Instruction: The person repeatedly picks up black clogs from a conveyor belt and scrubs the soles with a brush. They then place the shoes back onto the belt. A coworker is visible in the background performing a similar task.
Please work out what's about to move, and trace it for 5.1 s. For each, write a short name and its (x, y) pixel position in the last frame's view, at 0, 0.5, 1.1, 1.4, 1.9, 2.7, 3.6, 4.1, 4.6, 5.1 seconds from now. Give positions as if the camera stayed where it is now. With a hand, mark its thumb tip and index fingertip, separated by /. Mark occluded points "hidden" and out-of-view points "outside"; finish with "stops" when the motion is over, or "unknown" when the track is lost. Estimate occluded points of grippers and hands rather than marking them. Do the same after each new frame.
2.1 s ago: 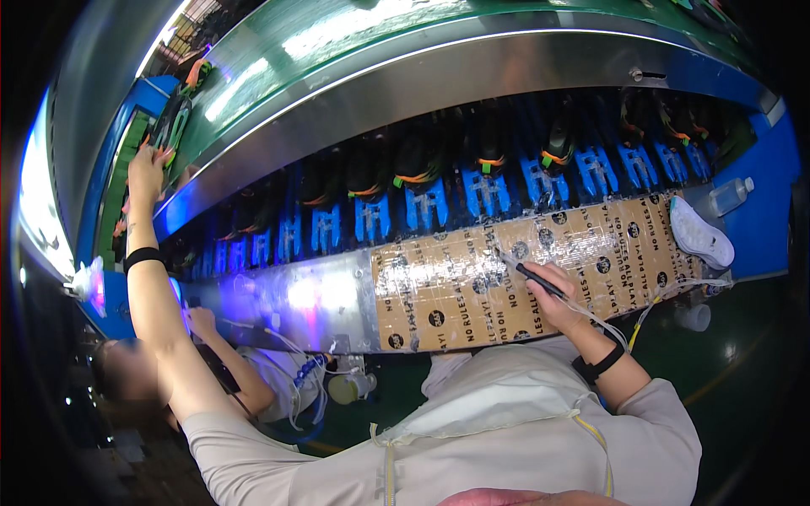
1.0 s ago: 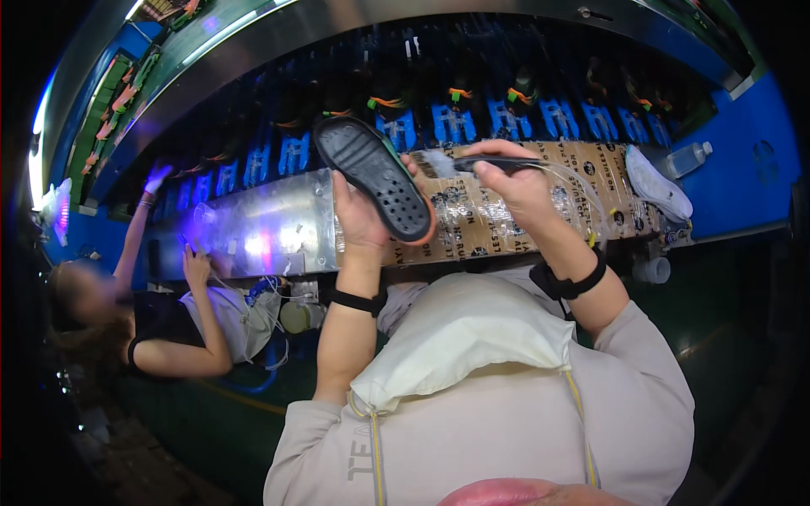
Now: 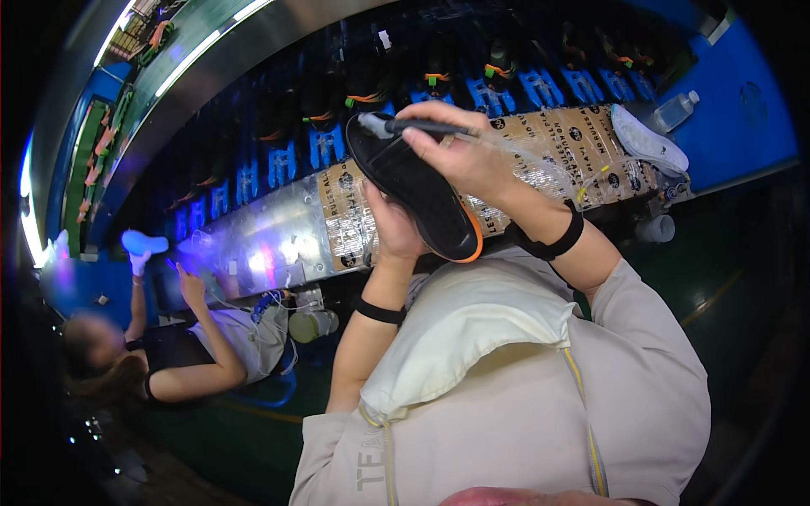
black brush with feed tube: (418, 128) (414, 182) (408, 227) (417, 198) (436, 204) (478, 141) (413, 174) (383, 153) (395, 141) (398, 209)
black shoe sole with orange and green trim: (413, 187) (396, 189) (324, 168) (299, 156) (360, 120) (332, 156) (393, 179) (384, 182) (367, 172) (318, 151)
left hand: (362, 178)/(402, 147) (345, 178)/(394, 147) (278, 176)/(342, 131) (239, 170)/(317, 110) (286, 88)/(383, 77) (272, 152)/(328, 124) (362, 194)/(399, 169) (355, 191)/(391, 159) (343, 187)/(376, 148) (314, 189)/(348, 145)
right hand: (407, 138)/(399, 122) (418, 197)/(399, 182) (408, 238)/(390, 223) (414, 228)/(389, 203) (429, 219)/(405, 204) (468, 156)/(453, 142) (400, 180)/(399, 168) (372, 159)/(364, 140) (388, 155)/(375, 143) (395, 224)/(378, 208)

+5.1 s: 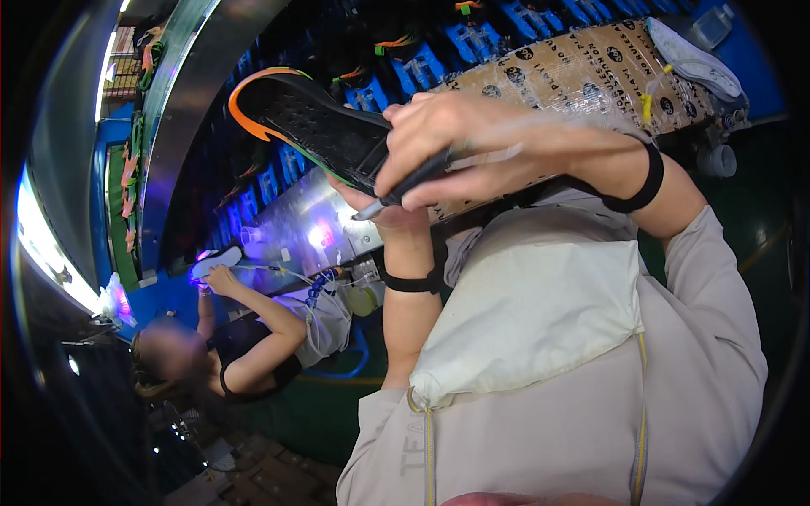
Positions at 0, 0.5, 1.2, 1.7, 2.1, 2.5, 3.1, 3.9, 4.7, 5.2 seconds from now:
black brush with feed tube: (411, 181) (440, 204) (462, 167) (470, 187) (457, 171) (427, 47) (513, 53) (530, 100) (517, 117) (519, 93)
black shoe sole with orange and green trim: (327, 130) (299, 127) (374, 82) (402, 77) (350, 88) (397, 93) (403, 128) outside stops
left hand: (328, 173)/(356, 116) (278, 173)/(302, 102) (287, 108)/(375, 68) (322, 83)/(389, 58) (282, 118)/(364, 66) (339, 126)/(406, 90) (346, 149)/(410, 117) (153, 52)/(148, 52) (120, 165)/(125, 163) (153, 158)/(147, 149)
right hand: (410, 199)/(387, 185) (439, 222)/(410, 217) (458, 201)/(420, 191) (467, 212)/(433, 196) (446, 208)/(424, 186) (416, 71)/(411, 56) (506, 70)/(484, 38) (526, 107)/(519, 90) (511, 124)/(502, 103) (510, 100)/(505, 90)

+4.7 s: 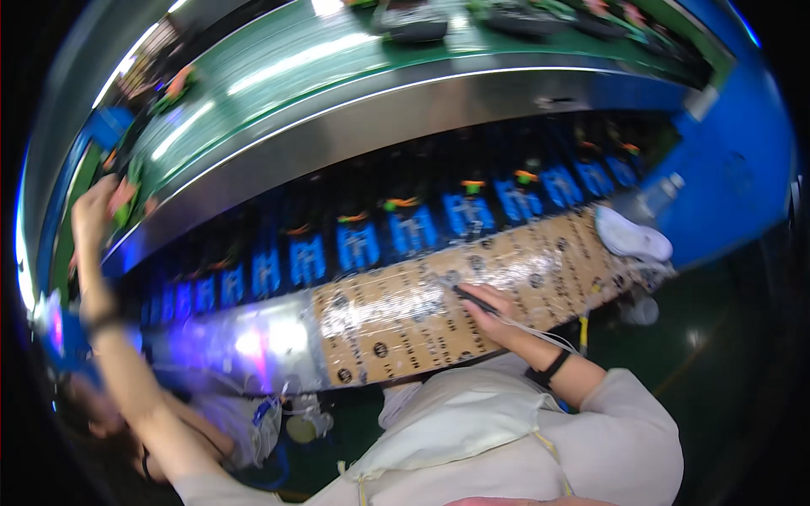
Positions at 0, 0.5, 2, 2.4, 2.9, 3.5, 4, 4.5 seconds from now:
black brush with feed tube: (472, 299) (480, 281) (427, 287) (425, 332) (419, 373) (448, 384) (445, 356) (435, 348)
black shoe sole with orange and green trim: (125, 194) (140, 192) (420, 321) (401, 324) (348, 302) (311, 294) (384, 284) (434, 255)
left hand: (107, 180)/(110, 180) (139, 202)/(136, 186) (358, 311)/(395, 278) (346, 308)/(384, 279) (294, 306)/(357, 261) (230, 300)/(311, 237) (298, 234)/(390, 191) (421, 202)/(435, 203)
right hand: (466, 304)/(463, 286) (471, 286)/(469, 276) (416, 301)/(406, 285) (423, 342)/(407, 328) (415, 374)/(398, 363) (432, 395)/(408, 383) (436, 370)/(418, 357) (437, 356)/(412, 347)

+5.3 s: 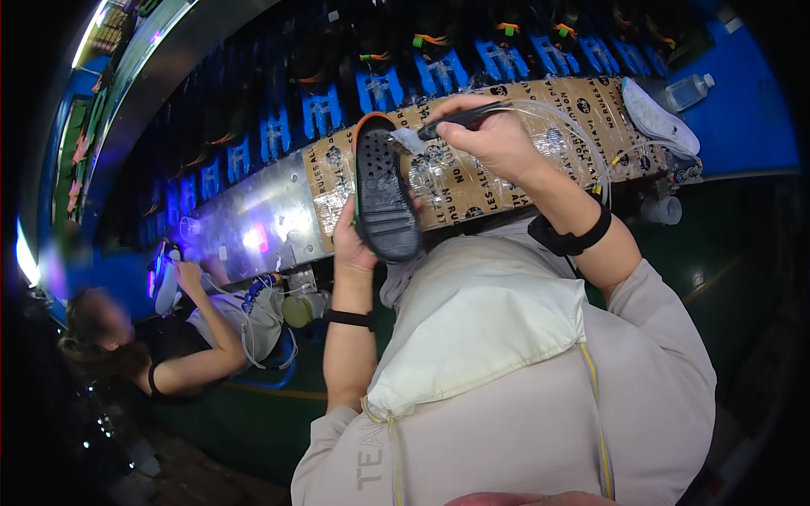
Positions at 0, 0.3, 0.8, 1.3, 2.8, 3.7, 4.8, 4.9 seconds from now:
black brush with feed tube: (449, 123) (413, 104) (399, 120) (367, 134) (421, 237) (459, 227) (448, 97) (439, 167)
black shoe sole with orange and green trim: (385, 188) (409, 166) (383, 156) (369, 158) (266, 134) (377, 110) (397, 134) (386, 127)
left hand: (348, 194)/(393, 179) (372, 179)/(413, 151) (350, 161)/(386, 127) (335, 169)/(368, 128) (232, 181)/(295, 101) (323, 86)/(378, 76) (351, 129)/(412, 120) (338, 130)/(389, 117)
right hand: (439, 129)/(432, 122) (398, 115)/(396, 101) (392, 136)/(386, 121) (360, 147)/(341, 126) (418, 260)/(394, 249) (457, 242)/(419, 231) (444, 114)/(431, 90) (434, 176)/(414, 156)

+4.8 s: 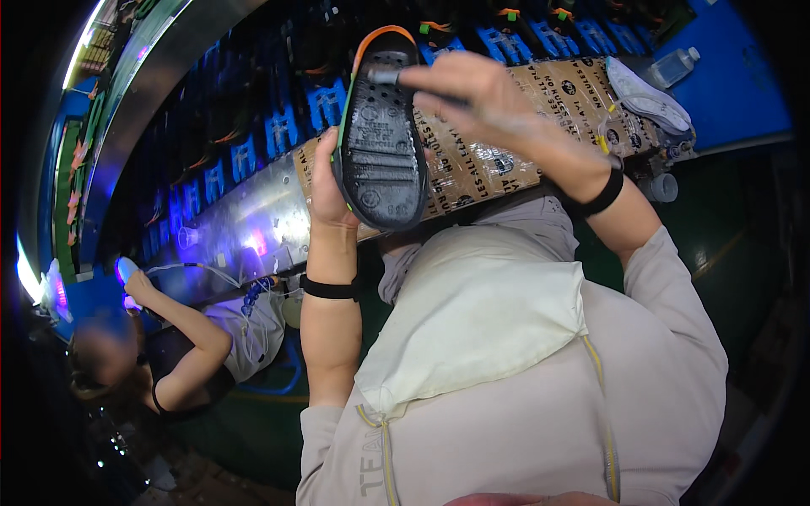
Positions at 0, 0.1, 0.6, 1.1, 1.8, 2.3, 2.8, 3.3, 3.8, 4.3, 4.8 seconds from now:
black brush with feed tube: (424, 86) (421, 155) (458, 104) (489, 101) (494, 121) (498, 123) (488, 125) (492, 110) (439, 104) (394, 102) (450, 163)
black shoe sole with orange and green trim: (381, 130) (370, 125) (356, 114) (357, 139) outside outside outside outside hidden hidden hidden
black shoe sole with orange and green trim: hidden hidden hidden hidden hidden (97, 114) (97, 114) (108, 124) (370, 163) (402, 167) (374, 149)
left hand: (333, 127)/(392, 114) (321, 130)/(370, 112) (323, 129)/(351, 105) (304, 153)/(366, 123) outside (91, 149)/(84, 140) (94, 137)/(93, 137) (110, 134)/(114, 123) (308, 166)/(356, 128) (339, 156)/(392, 120) (312, 150)/(352, 114)
right hand: (422, 104)/(407, 80) (416, 165)/(394, 146) (444, 109)/(438, 111) (483, 107)/(479, 90) (485, 123)/(483, 107) (493, 126)/(489, 111) (483, 132)/(479, 113) (483, 113)/(479, 104) (422, 109)/(410, 103) (377, 111)/(370, 106) (441, 174)/(425, 162)

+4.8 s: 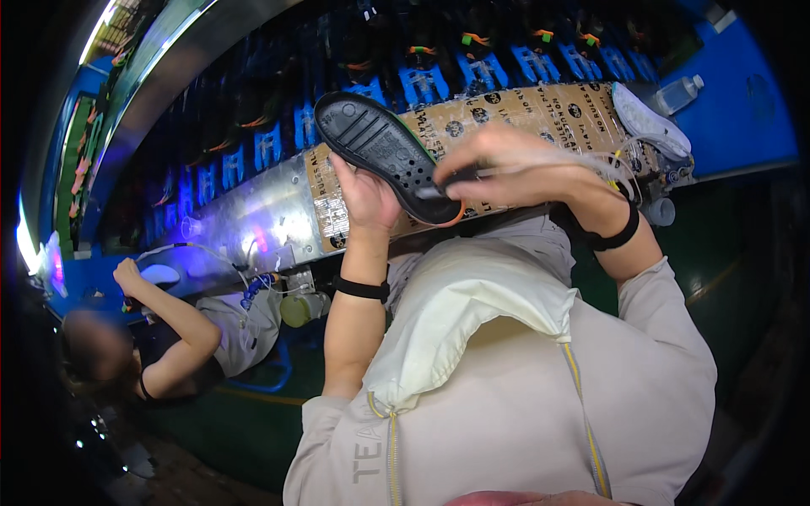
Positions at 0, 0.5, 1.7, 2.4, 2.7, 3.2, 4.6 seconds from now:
black brush with feed tube: (462, 177) (414, 109) (419, 183) (434, 145) (426, 142) (479, 102) (400, 106)
black shoe sole with orange and green trim: (387, 157) (402, 167) (290, 118) (402, 68) (432, 68) (321, 110) (394, 158)
left hand: (328, 152)/(370, 120) (339, 152)/(385, 120) (212, 137)/(295, 62) (329, 9)/(383, 2) (451, 8)/(448, 55) (241, 111)/(301, 72) (360, 172)/(398, 140)
right hand: (452, 187)/(437, 175) (408, 131)/(393, 116) (417, 202)/(390, 189) (434, 170)/(402, 155) (428, 151)/(400, 140) (474, 113)/(457, 101) (383, 109)/(375, 84)

